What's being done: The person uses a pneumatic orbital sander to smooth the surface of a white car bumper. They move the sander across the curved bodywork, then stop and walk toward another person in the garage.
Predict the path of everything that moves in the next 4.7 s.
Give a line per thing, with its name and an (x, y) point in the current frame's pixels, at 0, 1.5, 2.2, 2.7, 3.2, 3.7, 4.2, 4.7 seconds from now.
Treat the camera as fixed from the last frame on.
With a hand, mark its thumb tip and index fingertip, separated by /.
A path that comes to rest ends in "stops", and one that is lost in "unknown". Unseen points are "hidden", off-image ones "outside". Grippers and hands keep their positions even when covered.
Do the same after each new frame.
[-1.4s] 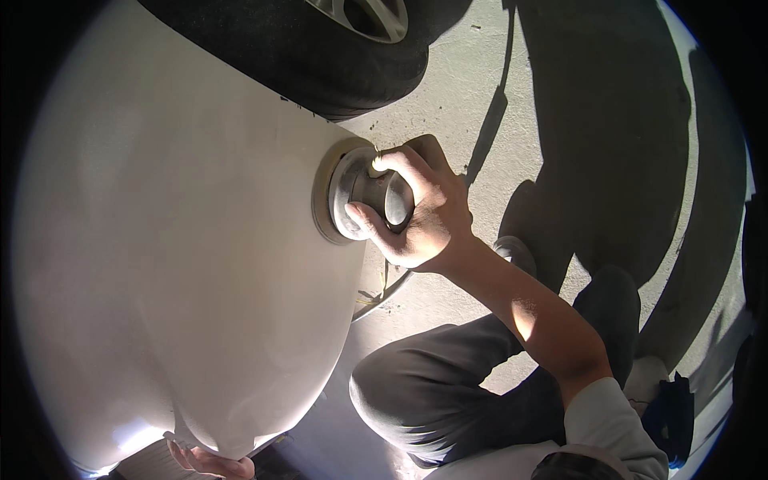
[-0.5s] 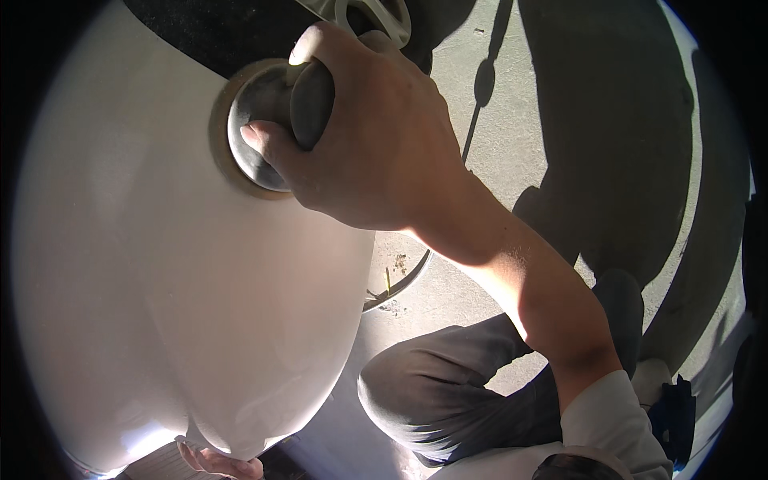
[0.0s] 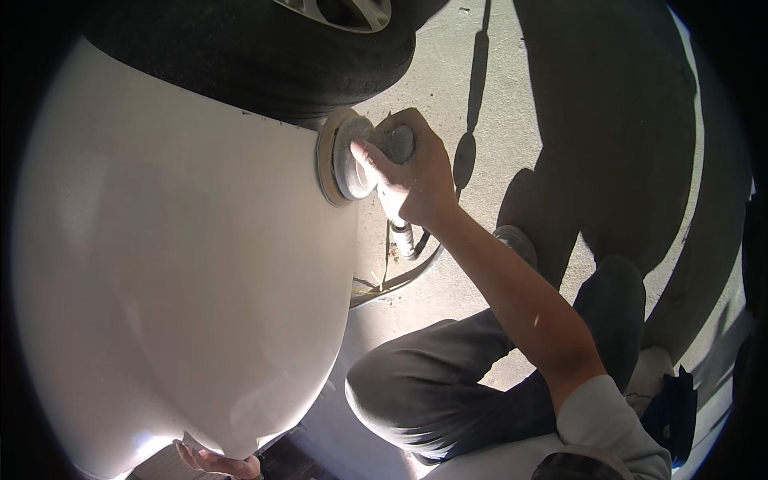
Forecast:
pneumatic orbital sander: (364, 156) (237, 124) (245, 179) (264, 178) (361, 135) (446, 241) (328, 356) (431, 153)
dark air hose with metal coupler: (402, 280) (361, 355) (367, 371) (363, 385) (402, 338) (341, 400) (341, 429) (397, 350)
left hand: (229, 450)/(188, 443) (242, 449)/(195, 442) (242, 443)/(193, 441) (249, 432)/(203, 427) (239, 435)/(192, 426) (227, 427)/(182, 420) (236, 454)/(186, 438) (247, 455)/(204, 439)
right hand: (347, 154)/(381, 130) (250, 142)/(279, 88) (260, 213)/(262, 168) (258, 198)/(268, 146) (356, 127)/(378, 121) (444, 234)/(459, 220) (332, 355)/(324, 352) (432, 149)/(449, 133)

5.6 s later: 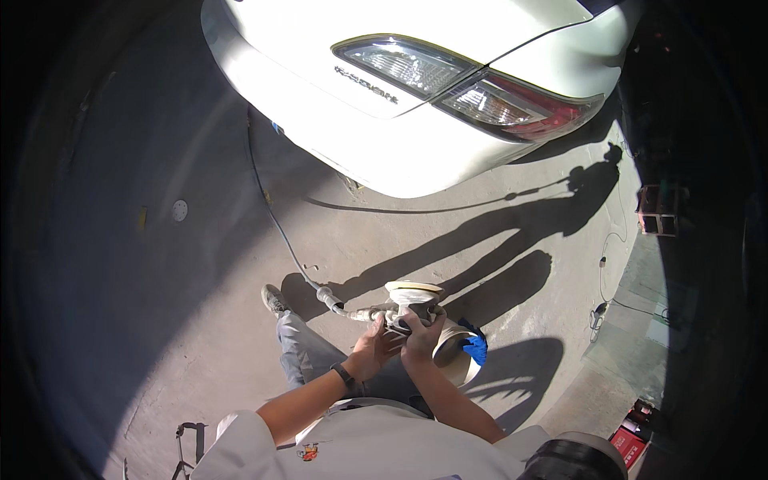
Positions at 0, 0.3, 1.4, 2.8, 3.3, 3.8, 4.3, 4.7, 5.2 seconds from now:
pneumatic orbital sander: (410, 306) (210, 301) (49, 259) hidden hidden hidden (68, 100) (84, 92) (107, 106)
dark air hose with metal coupler: (274, 218) (203, 225) (53, 133) hidden hidden hidden (96, 55) (106, 53) (106, 53)
left hand: (378, 318)/(398, 321) (203, 295)/(224, 287) (54, 251)/(57, 247) unknown
right hand: (405, 309)/(427, 301) (226, 335)/(246, 308) (61, 230)/(60, 226) unknown

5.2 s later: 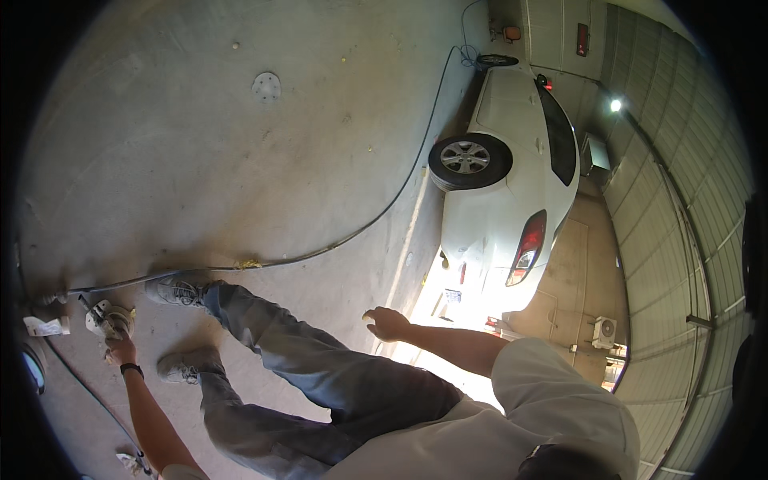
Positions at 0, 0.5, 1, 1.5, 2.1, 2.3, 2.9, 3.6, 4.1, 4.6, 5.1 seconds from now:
right hand: (366, 328)/(363, 319) (337, 287)/(331, 278) (153, 238)/(138, 217) (238, 401)/(222, 383) outside outside outside outside unknown

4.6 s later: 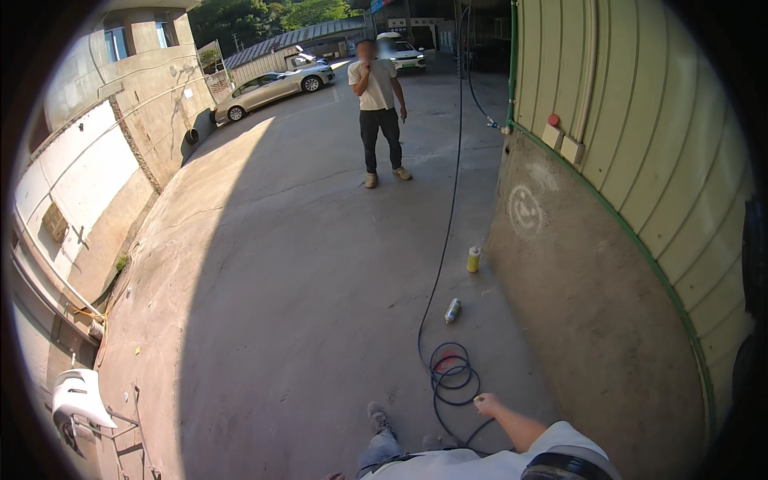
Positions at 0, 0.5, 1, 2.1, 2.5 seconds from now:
left hand: (337, 471)/(335, 471) (322, 383)/(320, 384) (322, 373)/(322, 375) (317, 335)/(316, 334) (334, 425)/(332, 424)
right hand: (473, 403)/(475, 401) (464, 413)/(465, 417) (460, 309)/(460, 311) (365, 70)/(375, 47) (343, 154)/(341, 137)

